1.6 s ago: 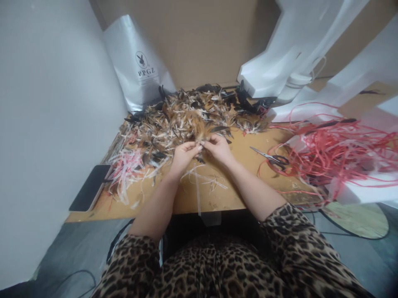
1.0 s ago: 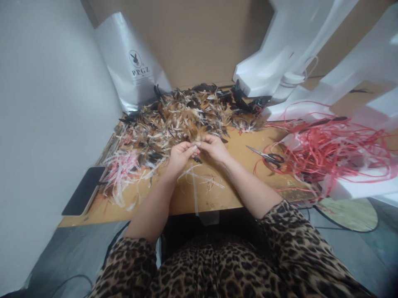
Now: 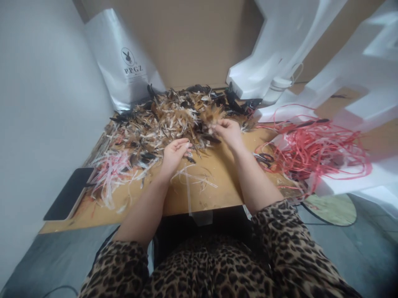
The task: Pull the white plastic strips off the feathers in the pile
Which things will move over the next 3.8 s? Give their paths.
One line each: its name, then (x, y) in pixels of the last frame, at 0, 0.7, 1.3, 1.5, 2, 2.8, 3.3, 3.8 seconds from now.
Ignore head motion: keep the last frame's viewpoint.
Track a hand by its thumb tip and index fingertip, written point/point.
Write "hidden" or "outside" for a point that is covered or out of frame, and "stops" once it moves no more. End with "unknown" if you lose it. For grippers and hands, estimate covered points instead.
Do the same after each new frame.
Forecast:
tan feather bunch: (210, 117) (237, 122) (234, 128) (232, 131) stops
left hand: (190, 144)/(188, 141) (190, 145)/(190, 144) (185, 142)/(185, 141) (183, 142)/(183, 141) (183, 142)/(183, 141) (182, 141)/(182, 141) (185, 143)/(184, 141) (191, 147)/(187, 144)
right hand: (212, 126)/(214, 129) (242, 128)/(242, 130) (231, 125)/(231, 124) (210, 141)/(211, 142) (198, 139)/(197, 139) (196, 136)/(195, 137) (199, 127)/(203, 129) (198, 127)/(202, 129)

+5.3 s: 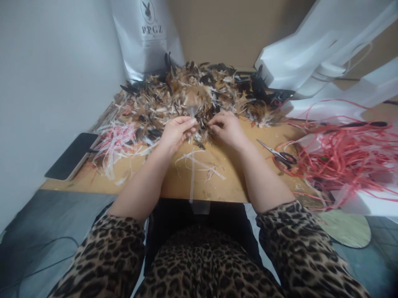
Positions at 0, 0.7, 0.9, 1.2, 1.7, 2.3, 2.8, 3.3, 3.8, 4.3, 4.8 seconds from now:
brown and grey feather bunch: (194, 104) (195, 104) (196, 106) (200, 108) (202, 107) (203, 108) (203, 108) (203, 108) (203, 107) (195, 103) (189, 101)
brown feather: hidden (207, 128) (211, 117) (207, 113) hidden hidden hidden hidden hidden hidden hidden
left hand: (200, 120)/(195, 121) (200, 121)/(195, 122) (200, 123)/(197, 123) (201, 126)/(202, 126) (203, 129)/(205, 127) (204, 130)/(204, 130) (204, 128)/(204, 128) (205, 129)/(205, 129) (205, 129)/(205, 129) (199, 121)/(197, 122) (195, 118)/(193, 119)
right hand: (211, 126)/(208, 126) (211, 132)/(211, 134) (210, 121)/(215, 123) (205, 123)/(209, 124) (202, 122)/(209, 124) (203, 122)/(208, 123) (203, 122)/(207, 123) (201, 122)/(206, 124) (201, 121)/(205, 124) (202, 129)/(204, 131) (200, 142)/(200, 143)

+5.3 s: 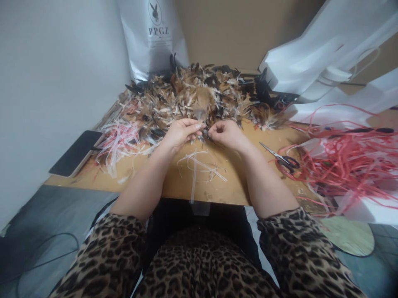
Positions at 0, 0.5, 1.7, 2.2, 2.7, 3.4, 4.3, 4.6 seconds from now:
brown and grey feather bunch: (201, 106) (198, 106) (200, 107) (205, 108) (206, 109) (189, 101) (193, 103) (201, 111)
small dark feather: (205, 135) (208, 128) (207, 120) hidden hidden hidden hidden hidden
dark brown feather: hidden hidden hidden hidden hidden (208, 136) (211, 126) (211, 120)
left hand: (203, 125)/(202, 125) (198, 127)/(199, 124) (202, 126)/(203, 124) (206, 128)/(206, 128) (207, 127)/(205, 128) (194, 116)/(192, 119) (197, 120)/(197, 121) (203, 128)/(203, 127)
right hand: (211, 134)/(210, 136) (211, 124)/(209, 125) (207, 119)/(214, 125) (204, 122)/(211, 126) (204, 121)/(210, 125) (209, 138)/(208, 141) (212, 126)/(214, 128) (213, 118)/(218, 121)

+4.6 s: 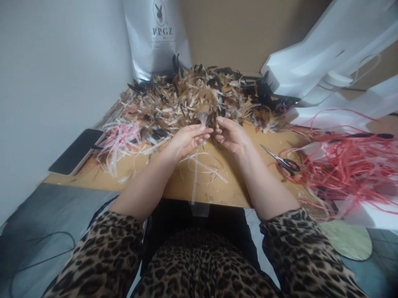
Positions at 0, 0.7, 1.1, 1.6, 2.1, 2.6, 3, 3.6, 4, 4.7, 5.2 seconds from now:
brown and grey feather bunch: (203, 112) (208, 112) (201, 107) (203, 109) (206, 110) (201, 106) (190, 101) (191, 101) (203, 109) stops
brown and grey feather: hidden hidden hidden hidden hidden hidden (206, 139) (210, 134) (209, 118) hidden hidden
left hand: (205, 129)/(205, 128) (206, 130)/(210, 126) (204, 125)/(204, 124) (207, 126)/(207, 126) (210, 128)/(210, 128) (205, 123)/(204, 125) (198, 116)/(196, 119) (198, 117)/(197, 119) (205, 128)/(206, 127) (207, 126)/(205, 127) (207, 130)/(208, 128)
right hand: (216, 119)/(220, 122) (210, 119)/(212, 121) (211, 118)/(209, 122) (209, 121)/(212, 125) (208, 122)/(212, 126) (216, 119)/(217, 119) (210, 139)/(209, 142) (215, 141)/(216, 142) (210, 124)/(213, 126) (207, 126)/(211, 128) (209, 123)/(214, 125)

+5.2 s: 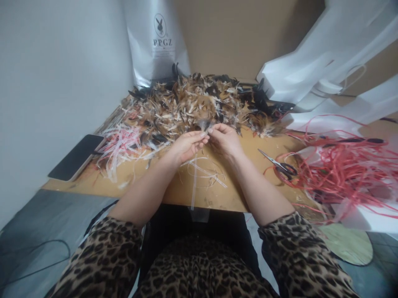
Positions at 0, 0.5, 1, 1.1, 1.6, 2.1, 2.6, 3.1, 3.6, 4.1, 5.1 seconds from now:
brown and grey feather bunch: (204, 117) (205, 116) (205, 117) (205, 117) (200, 116) (202, 116) (180, 104) (177, 104) (179, 105) (199, 116) (206, 118)
brown and grey feather: hidden hidden hidden hidden hidden hidden hidden (195, 136) (200, 129) (214, 126) hidden
left hand: (205, 136)/(207, 134) (207, 135)/(206, 135) (208, 136)/(209, 135) (208, 136)/(209, 136) (203, 132)/(203, 132) (204, 133)/(204, 133) (185, 117)/(185, 117) (184, 116)/(183, 117) (187, 118)/(186, 118) (203, 133)/(202, 132) (207, 133)/(206, 134)
right hand: (207, 130)/(212, 132) (208, 129)/(213, 132) (207, 130)/(213, 132) (207, 129)/(214, 132) (204, 135)/(207, 129) (203, 136)/(208, 135) (209, 135)/(208, 136) (199, 135)/(199, 134) (202, 127)/(204, 130) (220, 123)/(223, 126) (211, 129)/(215, 134)

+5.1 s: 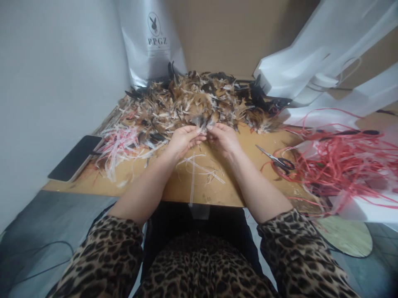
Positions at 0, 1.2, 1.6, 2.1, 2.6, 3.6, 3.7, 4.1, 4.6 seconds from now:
brown and grey feather bunch: (201, 114) (201, 115) (202, 115) (203, 115) (197, 113) (192, 111) stops
slender brown feather: hidden hidden hidden hidden hidden hidden hidden (215, 129) (216, 121)
left hand: (203, 129)/(202, 131) (206, 133)/(205, 136) (207, 135)/(208, 136) (207, 135)/(207, 136) (201, 129)/(200, 130) (196, 126)/(195, 127) stops
right hand: (206, 125)/(211, 131) (203, 130)/(209, 131) (204, 128)/(210, 131) (204, 129)/(210, 131) (200, 133)/(204, 131) (220, 129)/(219, 131) (216, 131)/(216, 132) (215, 131)/(214, 132) (222, 121)/(224, 120)

